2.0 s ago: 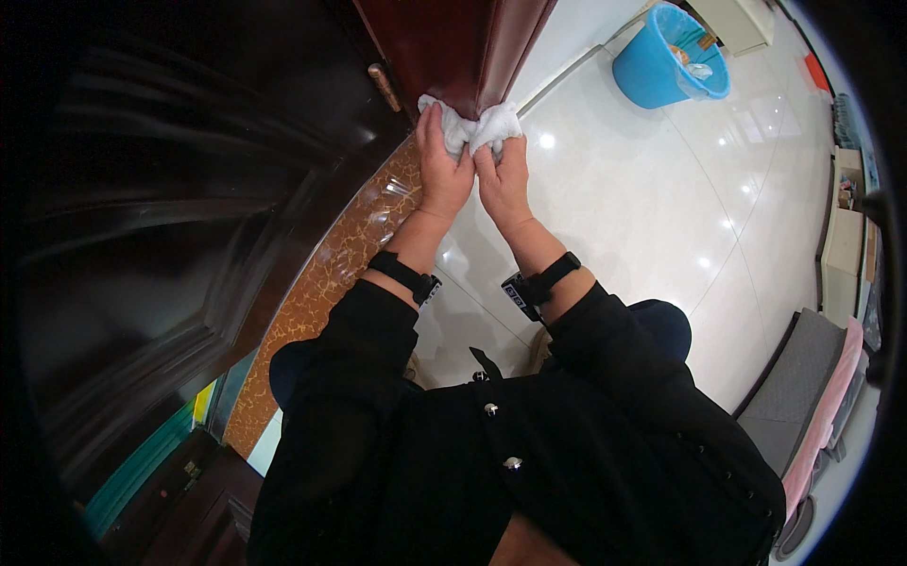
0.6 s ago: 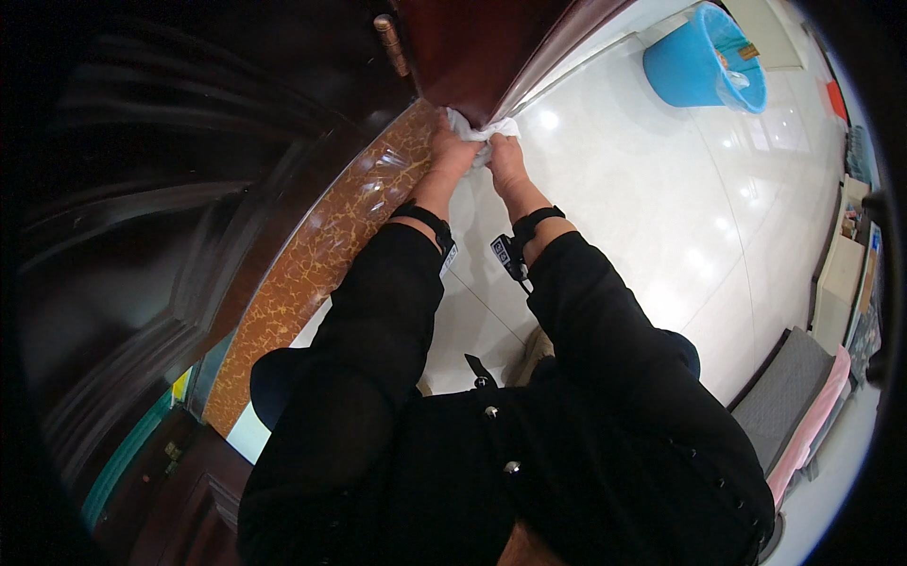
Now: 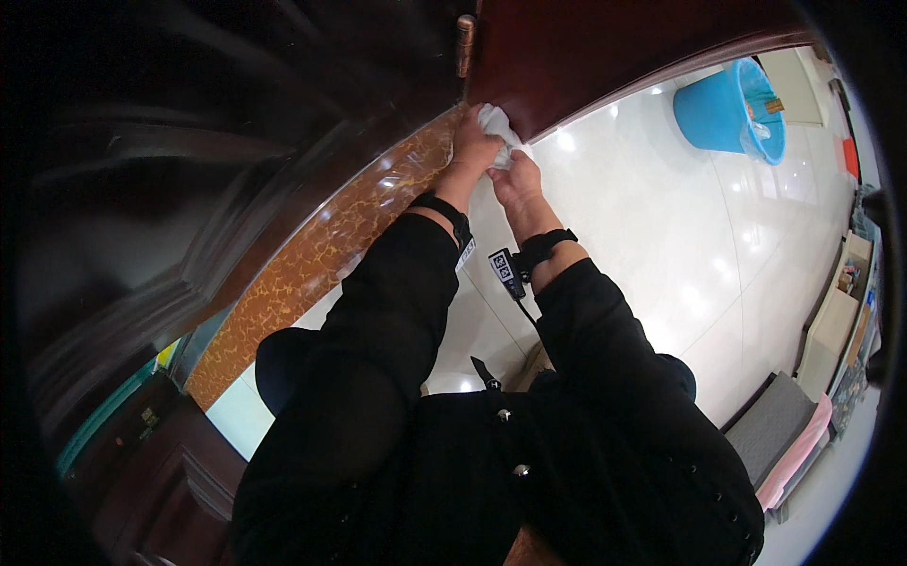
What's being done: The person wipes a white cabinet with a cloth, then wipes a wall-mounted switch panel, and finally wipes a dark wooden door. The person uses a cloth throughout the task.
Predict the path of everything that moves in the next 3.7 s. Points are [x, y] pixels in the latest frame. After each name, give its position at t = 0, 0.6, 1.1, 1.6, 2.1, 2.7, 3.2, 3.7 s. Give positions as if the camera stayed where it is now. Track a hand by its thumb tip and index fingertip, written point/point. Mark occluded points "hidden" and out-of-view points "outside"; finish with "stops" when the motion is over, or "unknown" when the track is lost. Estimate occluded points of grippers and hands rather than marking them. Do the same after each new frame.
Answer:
white cloth: [499, 133] [482, 101] [474, 104] [448, 107] [455, 94] outside [435, 31] [430, 56]
left hand: [501, 137]/[482, 101] [480, 108]/[473, 71] [472, 117]/[462, 85] [458, 121]/[446, 107] [438, 118]/[434, 88] [402, 4]/outside [401, 80]/[409, 36] [398, 99]/[410, 59]
right hand: [512, 145]/[502, 138] [493, 115]/[472, 106] [475, 112]/[462, 109] [460, 124]/[453, 111] [459, 113]/[477, 86] [415, 6]/outside [418, 78]/[422, 32] [414, 98]/[419, 54]

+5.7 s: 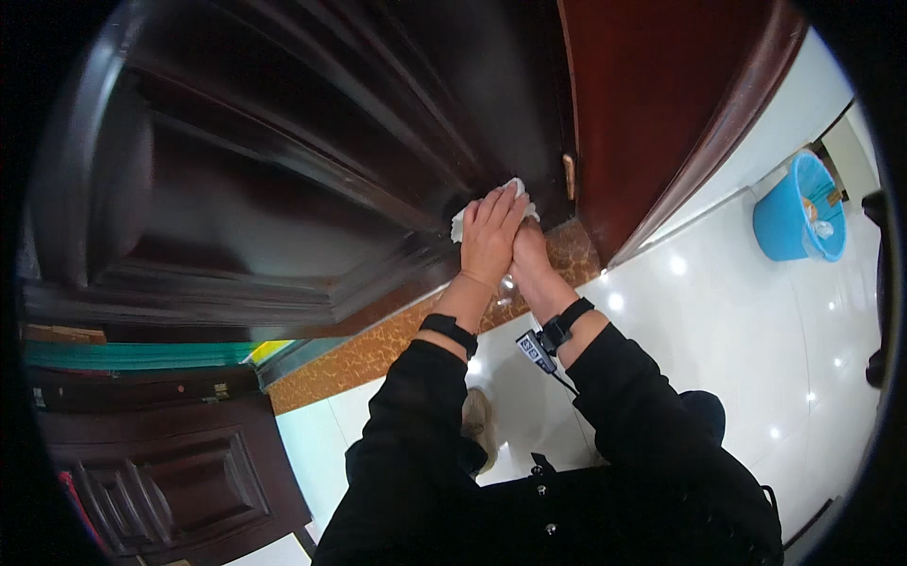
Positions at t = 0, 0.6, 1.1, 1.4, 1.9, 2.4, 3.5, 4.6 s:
white cloth: [496, 207] [374, 86] [424, 123] [387, 67] outside outside [234, 51] [415, 165]
left hand: [518, 225]/[526, 199] [365, 144]/[319, 114] [419, 190]/[397, 146] [380, 153]/[345, 111] [253, 15]/[179, 6] outside [250, 79]/[179, 46] [398, 212]/[387, 186]
right hand: [517, 208]/[500, 200] [396, 123]/[400, 51] [435, 162]/[405, 122] [388, 122]/[341, 87] [235, 10]/outside outside [268, 29]/outside [435, 189]/[428, 180]

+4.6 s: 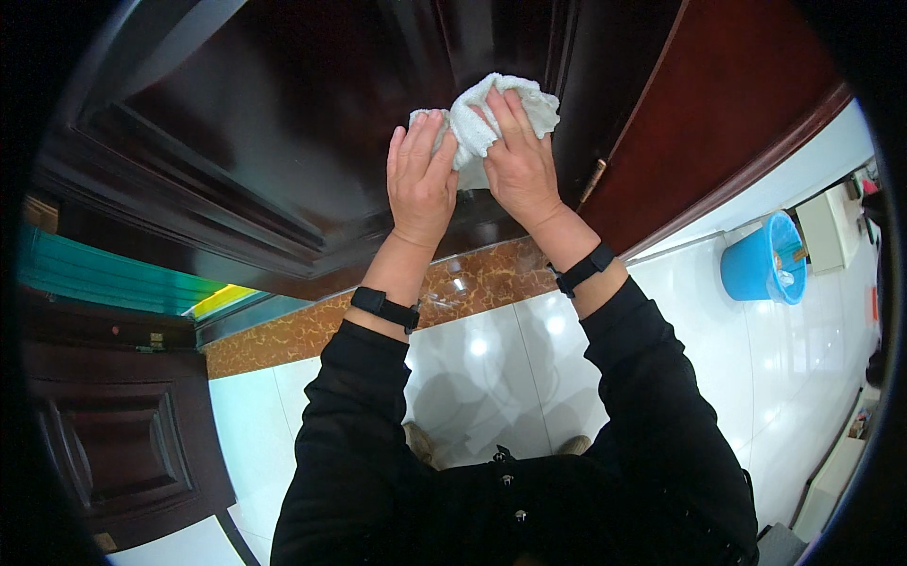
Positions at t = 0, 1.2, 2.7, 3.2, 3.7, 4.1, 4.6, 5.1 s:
white cloth: [482, 123] [490, 164] [492, 185] [486, 190] [475, 194] [478, 184] [474, 193] [454, 187]
left hand: [446, 162]/[455, 131] [458, 197]/[468, 171] [470, 207]/[467, 185] [459, 210]/[463, 187] [456, 209]/[455, 186] [447, 202]/[438, 183] [451, 204]/[441, 192] [434, 212]/[422, 196]
right hand: [489, 152]/[486, 141] [499, 184]/[498, 176] [497, 198]/[504, 174] [486, 204]/[500, 181] [476, 203]/[496, 185] [483, 200]/[501, 176] [475, 206]/[488, 186] [447, 217]/[454, 185]

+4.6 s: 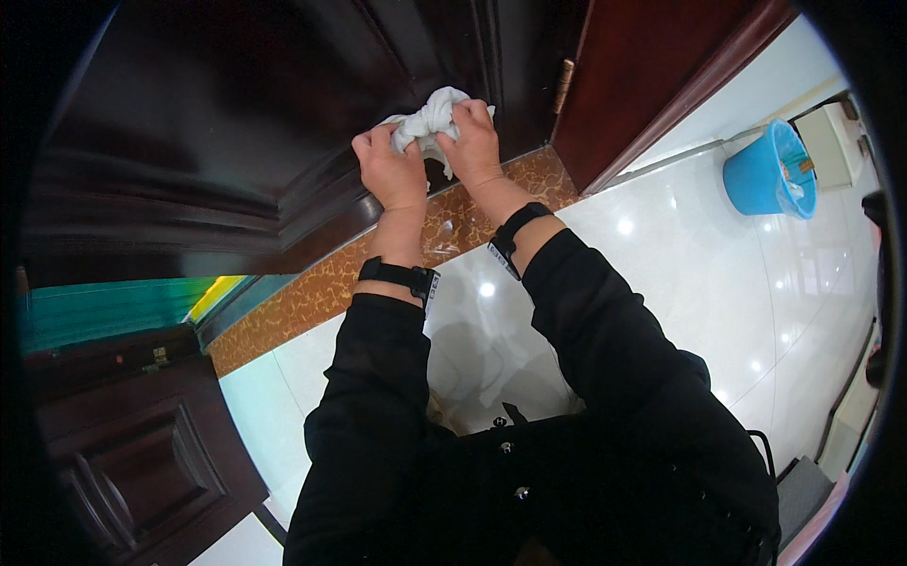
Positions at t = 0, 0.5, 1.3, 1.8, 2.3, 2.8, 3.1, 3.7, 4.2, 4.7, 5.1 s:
white cloth: [432, 122] [408, 119] [414, 129] [392, 139] [386, 146] [371, 157] [365, 160] [353, 160] [348, 140] [424, 105] [425, 127]
left hand: [409, 138]/[394, 128] [392, 151]/[374, 136] [406, 154]/[393, 146] [387, 166]/[374, 155] [380, 171]/[366, 162] [363, 181]/[345, 168] [356, 183]/[340, 176] [341, 186]/[321, 184] [336, 163]/[315, 154] [408, 126]/[394, 111] [401, 143]/[390, 127]
right hand: [438, 136]/[447, 111] [405, 153]/[405, 117] [422, 151]/[413, 133] [403, 162]/[390, 144] [398, 164]/[383, 148] [389, 181]/[371, 163] [377, 183]/[362, 168] [367, 194]/[345, 176] [359, 169]/[340, 147] [438, 124]/[422, 99] [442, 142]/[425, 120]

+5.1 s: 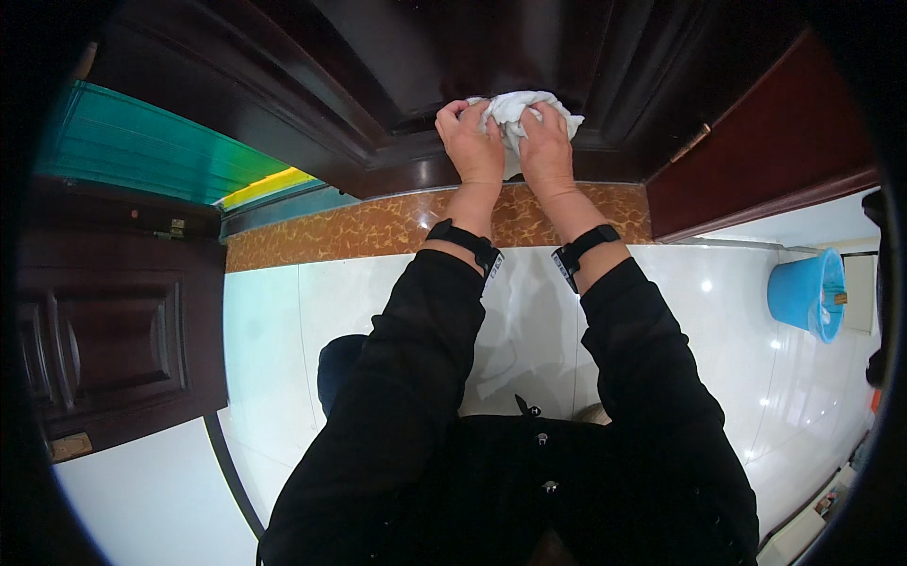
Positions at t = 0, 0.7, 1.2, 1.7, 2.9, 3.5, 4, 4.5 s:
white cloth: [519, 115] [434, 123] [416, 127] [441, 126] [589, 156] [595, 139] [583, 143] [551, 145]
left hand: [492, 120]/[487, 102] [416, 138]/[406, 124] [400, 149]/[386, 142] [432, 144]/[416, 135] [578, 168]/[575, 152] [593, 159]/[602, 141] [556, 159]/[570, 143] [528, 158]/[540, 141]
right hand: [528, 135]/[520, 108] [442, 146]/[429, 124] [410, 158]/[402, 146] [443, 155]/[431, 143] [597, 173]/[613, 158] [596, 153]/[608, 143] [571, 152]/[594, 143] [539, 150]/[563, 142]

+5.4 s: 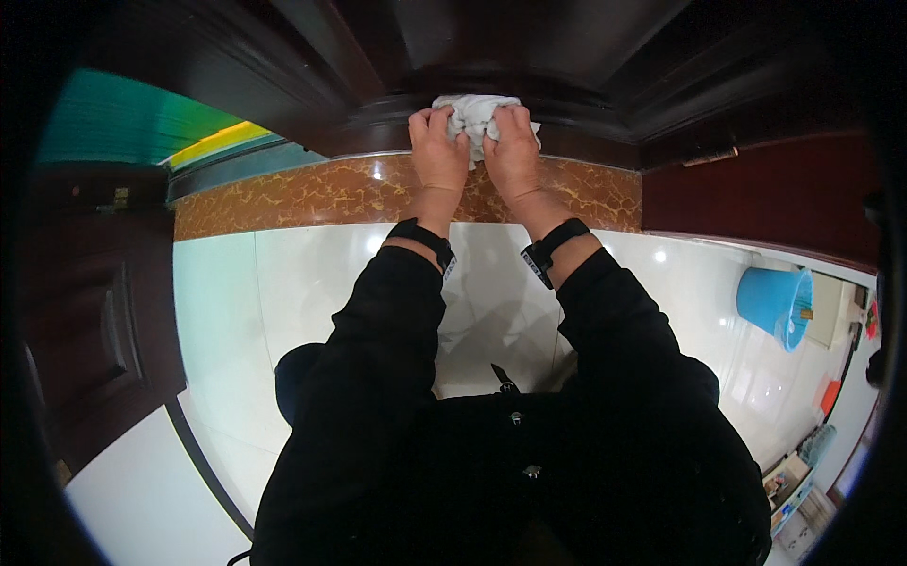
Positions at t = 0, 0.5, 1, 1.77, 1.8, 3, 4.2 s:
white cloth: [475, 119] [417, 114] [383, 112] [450, 108] [455, 108] [533, 113] [581, 136]
left hand: [461, 134]/[451, 108] [404, 133]/[388, 113] [367, 134]/[355, 114] [428, 125]/[408, 112] [434, 124]/[414, 112] [517, 131]/[507, 112] [572, 152]/[578, 130]
right hand: [487, 136]/[493, 110] [420, 142]/[416, 115] [381, 137]/[377, 113] [451, 134]/[442, 112] [457, 134]/[448, 112] [539, 132]/[535, 113] [578, 149]/[597, 131]

